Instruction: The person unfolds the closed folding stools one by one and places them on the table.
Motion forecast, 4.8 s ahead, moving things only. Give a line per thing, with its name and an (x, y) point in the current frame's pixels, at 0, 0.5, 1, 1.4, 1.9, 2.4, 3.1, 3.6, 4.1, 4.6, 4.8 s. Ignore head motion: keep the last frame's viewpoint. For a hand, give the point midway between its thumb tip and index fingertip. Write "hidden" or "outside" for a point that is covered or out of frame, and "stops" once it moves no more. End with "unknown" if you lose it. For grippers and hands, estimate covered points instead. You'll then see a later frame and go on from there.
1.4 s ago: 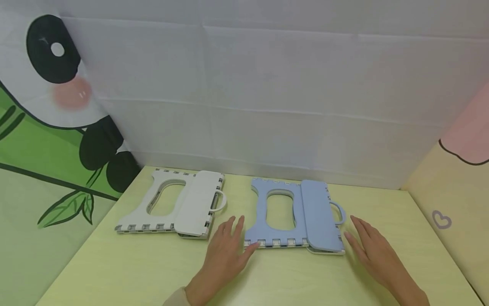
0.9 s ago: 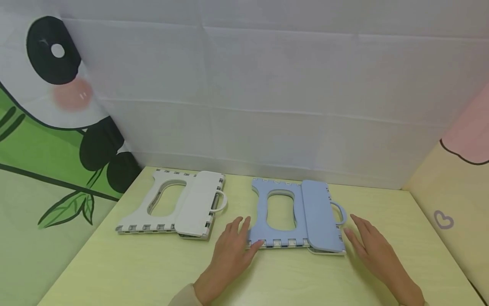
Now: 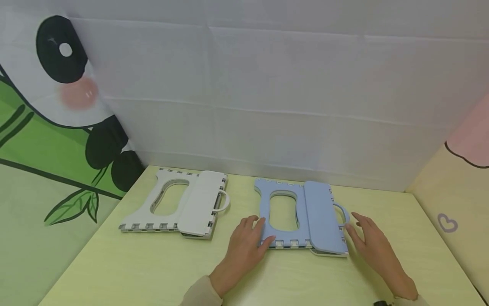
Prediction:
left hand: (262, 227) (268, 228) (274, 230) (280, 234) (281, 236) (280, 238) (280, 238) (280, 239) (281, 238) stops
right hand: (341, 218) (341, 217) (339, 215) (337, 216) (337, 216) (337, 216) (337, 217) (337, 217) (340, 214) (345, 211) (347, 209)

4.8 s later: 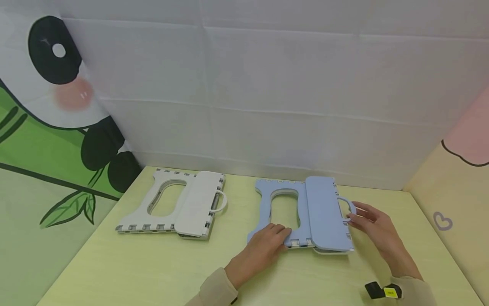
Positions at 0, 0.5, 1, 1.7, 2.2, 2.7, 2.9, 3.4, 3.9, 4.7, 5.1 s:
blue and white folding stool: (305, 213) (308, 213) (311, 212) (316, 211) (319, 210) (320, 210) (321, 209) (322, 208) (324, 207) stops
left hand: (281, 238) (284, 238) (287, 238) (291, 241) (293, 242) (295, 243) (295, 243) (298, 243) (300, 244) stops
right hand: (343, 208) (348, 203) (352, 201) (359, 198) (361, 195) (362, 192) (363, 191) (364, 187) (364, 183) (360, 179) (357, 178)

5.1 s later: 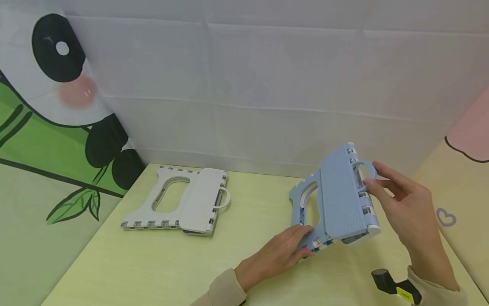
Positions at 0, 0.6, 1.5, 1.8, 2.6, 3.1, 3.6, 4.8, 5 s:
right hand: (362, 174) (356, 170) (351, 165) (349, 165) (340, 162) (336, 162) (334, 162) stops

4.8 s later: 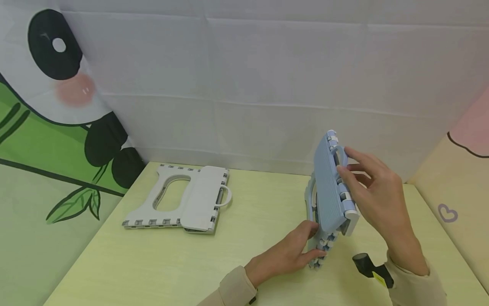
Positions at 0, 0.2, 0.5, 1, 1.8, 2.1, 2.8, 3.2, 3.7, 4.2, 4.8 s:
right hand: (335, 160) (336, 162) (338, 166) (344, 172) (346, 189) (346, 195) (346, 210) (343, 215) (340, 224) (334, 228) (329, 230)

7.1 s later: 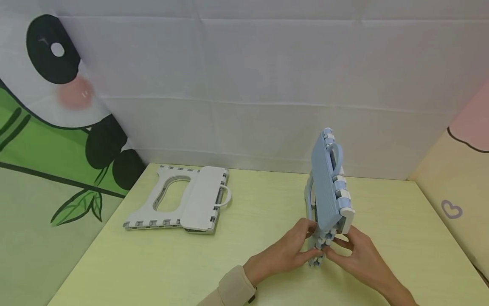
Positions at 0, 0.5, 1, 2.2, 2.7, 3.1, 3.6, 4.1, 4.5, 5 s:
left hand: (314, 238) (314, 239) (312, 240) (308, 239) (307, 239) (304, 238) (302, 237) (300, 235) stops
right hand: (315, 231) (315, 232) (317, 232) (323, 233) (326, 235) (328, 235) (331, 235) (335, 234) stops

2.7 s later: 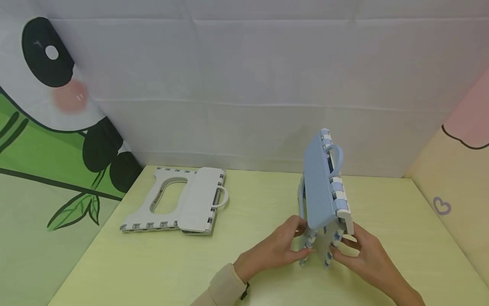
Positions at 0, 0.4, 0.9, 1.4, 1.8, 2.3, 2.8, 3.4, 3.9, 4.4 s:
left hand: (304, 238) (301, 237) (299, 236) (297, 235) (295, 234) (293, 233) (293, 232) stops
right hand: (323, 233) (325, 234) (328, 234) (331, 232) (333, 232) (334, 231) (336, 231) (338, 230) stops

